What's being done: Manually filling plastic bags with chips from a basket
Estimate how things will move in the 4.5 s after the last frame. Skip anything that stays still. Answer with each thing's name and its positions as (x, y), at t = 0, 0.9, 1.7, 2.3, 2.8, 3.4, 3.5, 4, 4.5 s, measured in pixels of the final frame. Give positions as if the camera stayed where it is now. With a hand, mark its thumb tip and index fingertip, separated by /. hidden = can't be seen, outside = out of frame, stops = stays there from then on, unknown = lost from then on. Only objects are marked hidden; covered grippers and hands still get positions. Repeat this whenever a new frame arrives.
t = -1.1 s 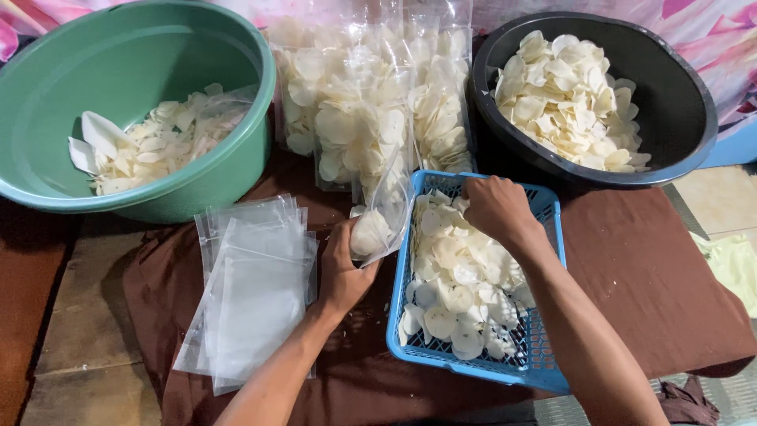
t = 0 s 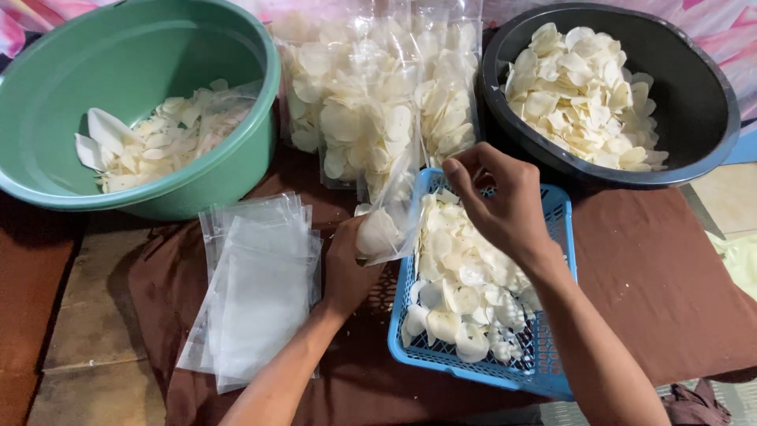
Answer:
clear plastic bag partly filled with chips: (387, 222) (387, 222) (381, 210) (385, 210) (386, 209) (376, 205) stops
left hand: (387, 250)/(371, 217) (384, 250)/(371, 216) (395, 245)/(363, 219) (388, 249)/(369, 216) (387, 247)/(370, 218) (386, 247)/(371, 227) (384, 253)/(374, 228) (386, 254)/(374, 236) (390, 248)/(368, 231)
right hand: (443, 171)/(447, 175) (427, 194)/(435, 167) (435, 224)/(436, 196) (421, 189)/(433, 145) (438, 170)/(438, 139) (487, 259)/(488, 213) (506, 293)/(501, 219) (491, 266)/(479, 222) (453, 206)/(448, 193)

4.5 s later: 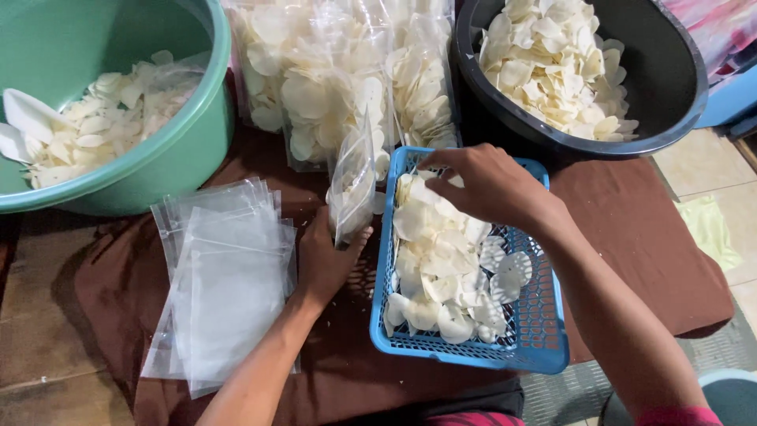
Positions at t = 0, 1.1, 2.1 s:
clear plastic bag partly filled with chips: (352, 189) (364, 202) (356, 192)
right hand: (432, 183)/(426, 169) (440, 144)/(440, 127) (416, 222)/(422, 198)

